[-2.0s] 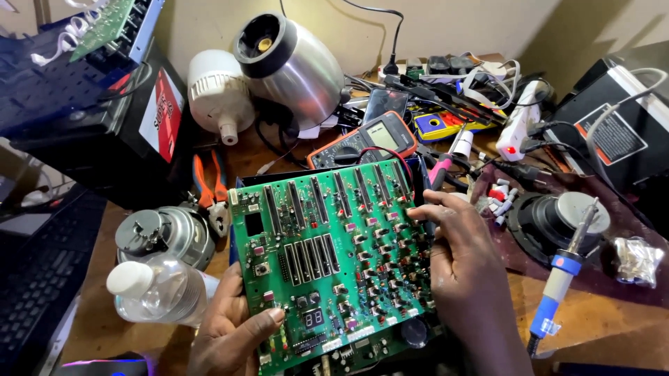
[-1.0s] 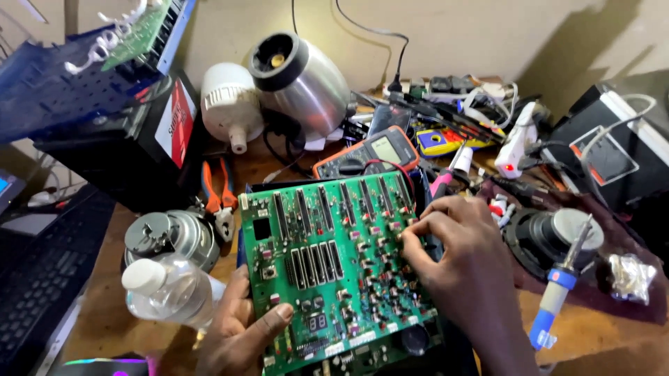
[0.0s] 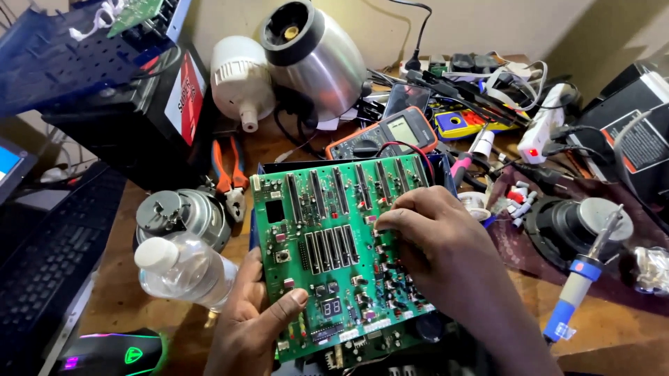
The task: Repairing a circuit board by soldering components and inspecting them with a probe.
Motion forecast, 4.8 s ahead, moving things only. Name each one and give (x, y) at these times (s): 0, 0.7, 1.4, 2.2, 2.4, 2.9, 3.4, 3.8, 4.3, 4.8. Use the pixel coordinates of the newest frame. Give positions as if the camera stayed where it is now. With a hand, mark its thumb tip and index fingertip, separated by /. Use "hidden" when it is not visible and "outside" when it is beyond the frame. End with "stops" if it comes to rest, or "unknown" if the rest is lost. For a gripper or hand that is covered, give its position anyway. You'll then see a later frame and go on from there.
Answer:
right hand: (390, 233)/(379, 224) (389, 251)/(389, 246) (377, 228)/(389, 226) (402, 224)/(410, 217) (410, 225)/(409, 218) (403, 223)/(414, 225) (412, 227)/(422, 227) (414, 231)/(425, 229) (385, 253)/(400, 244) (388, 270)/(401, 262)

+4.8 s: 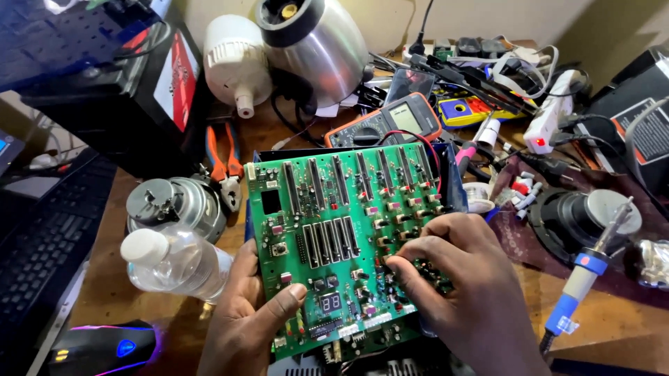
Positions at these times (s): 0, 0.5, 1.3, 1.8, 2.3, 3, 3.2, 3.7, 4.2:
right hand: (391, 266)/(404, 258) (400, 267)/(393, 255) (398, 286)/(397, 279) (403, 307)/(410, 297) (408, 309)/(401, 298) (399, 311)/(397, 297) (417, 305)/(409, 295) (426, 300)/(437, 292) (433, 295)/(437, 287)

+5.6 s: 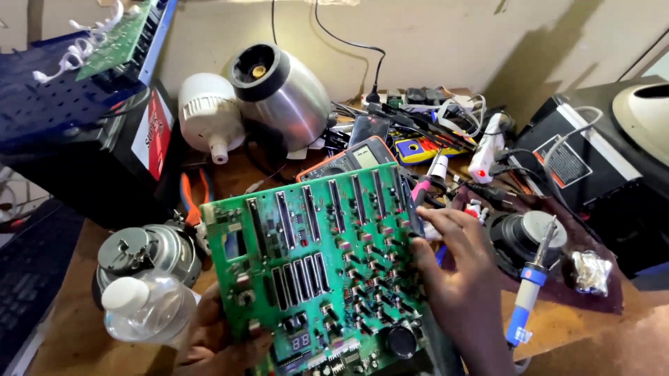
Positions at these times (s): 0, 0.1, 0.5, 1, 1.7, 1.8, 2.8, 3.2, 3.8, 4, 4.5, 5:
green circuit board: (319, 272) (314, 277) (409, 303) (374, 290) (368, 282) (369, 281) (358, 270) (364, 266) (347, 266) stops
blue and grey soldering iron: (529, 288) (529, 288) (529, 288) (529, 288) (529, 290) (530, 289) (544, 293) (562, 295) outside (518, 375) (515, 374) (513, 361)
left hand: (263, 340)/(250, 280) (258, 349)/(245, 282) outside (248, 341)/(305, 322) outside/(379, 331) outside/(384, 325) (365, 348)/(382, 325) (368, 346)/(383, 330) (347, 338)/(370, 318) (350, 339)/(372, 312) stops
right hand: (419, 244)/(416, 216) (418, 254)/(417, 222) (455, 282)/(454, 239) (472, 318)/(455, 324) (515, 309)/(536, 299) (512, 307)/(540, 297) (529, 315)/(544, 280) (541, 299)/(552, 282) outside outside outside outside

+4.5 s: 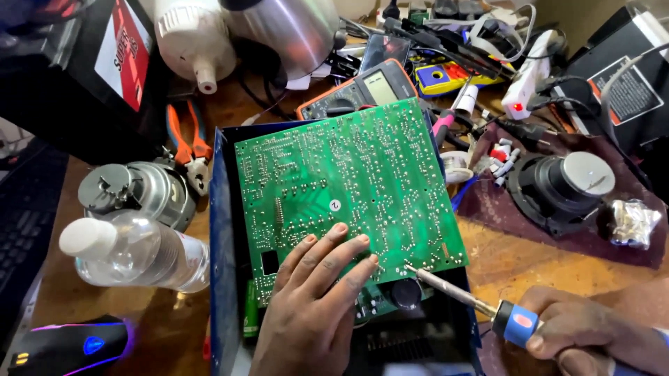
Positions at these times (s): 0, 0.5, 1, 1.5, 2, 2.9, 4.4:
blue and grey soldering iron: (539, 334) (547, 326) (535, 338) (525, 361) (515, 369) (497, 304) (507, 236)
right hand: (570, 359)/(540, 348) (571, 347)/(540, 349) (519, 350)/(524, 343) outside/(518, 374) outside (495, 322)/(500, 311) (548, 266)/(532, 255)

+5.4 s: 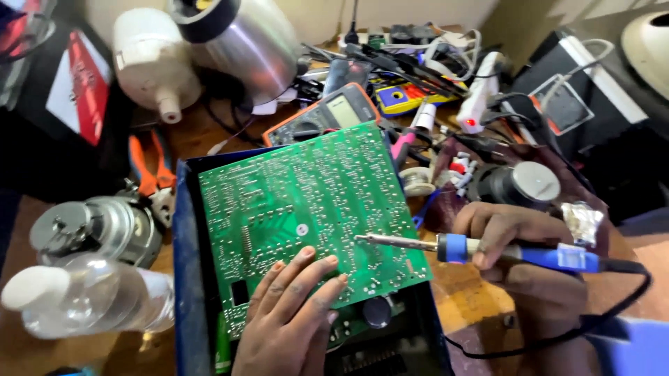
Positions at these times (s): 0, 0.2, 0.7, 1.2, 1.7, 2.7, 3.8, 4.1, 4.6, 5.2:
blue and grey soldering iron: (476, 251) (510, 231) (474, 204) (420, 211) (417, 215) (406, 290) (472, 264) (474, 256) (471, 262) (468, 284)
blue toothbrush: (425, 209) (425, 209) (425, 209) (425, 209) (439, 199) (353, 259) (293, 251) (295, 257) stops
left hand: (330, 308)/(345, 278) (331, 308)/(346, 279) (333, 309)/(343, 280) (331, 307)/(343, 280) (333, 316)/(343, 280) (326, 310)/(332, 271) (264, 300)/(265, 259) (307, 306)/(267, 257) (307, 302)/(263, 252) (307, 304)/(265, 252)
right hand: (502, 274)/(489, 266) (528, 255)/(507, 239) (432, 235)/(455, 204) (414, 236)/(404, 221) (422, 239)/(404, 214) (397, 340)/(392, 311) (502, 277)/(480, 262) (503, 258)/(480, 258) (499, 264)/(482, 279) (469, 317)/(469, 316)

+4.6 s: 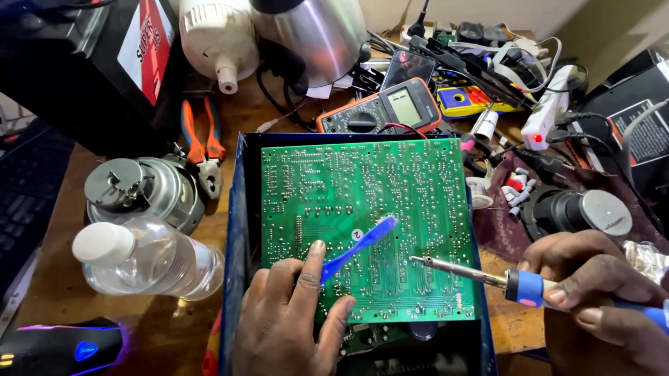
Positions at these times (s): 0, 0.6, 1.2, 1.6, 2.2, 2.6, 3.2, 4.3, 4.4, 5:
blue and grey soldering iron: (550, 295) (542, 317) (543, 314) (545, 318) (588, 323) (542, 331) (538, 339) (610, 321) (597, 337) (528, 327)
blue toothbrush: (350, 254) (364, 254) (415, 308) outside (390, 281) (408, 303) (379, 292) (378, 318) hidden (406, 305)
left hand: (351, 301)/(316, 243) (350, 302)/(317, 243) (334, 294)/(325, 256) (357, 328)/(363, 300) (305, 263)/(314, 231) (327, 300)/(331, 249) (326, 301)/(333, 254) (303, 299)/(313, 252) (325, 312)/(340, 272) (336, 307)/(344, 262)
right hand: (586, 303)/(563, 316) (541, 353)/(539, 351) (547, 347)/(543, 345) (566, 357)/(548, 352) (626, 343)/(598, 349) (564, 350)/(541, 348) (542, 360)/(537, 366) (628, 348)/(604, 344) (607, 354)/(595, 360) (551, 345)/(527, 347)

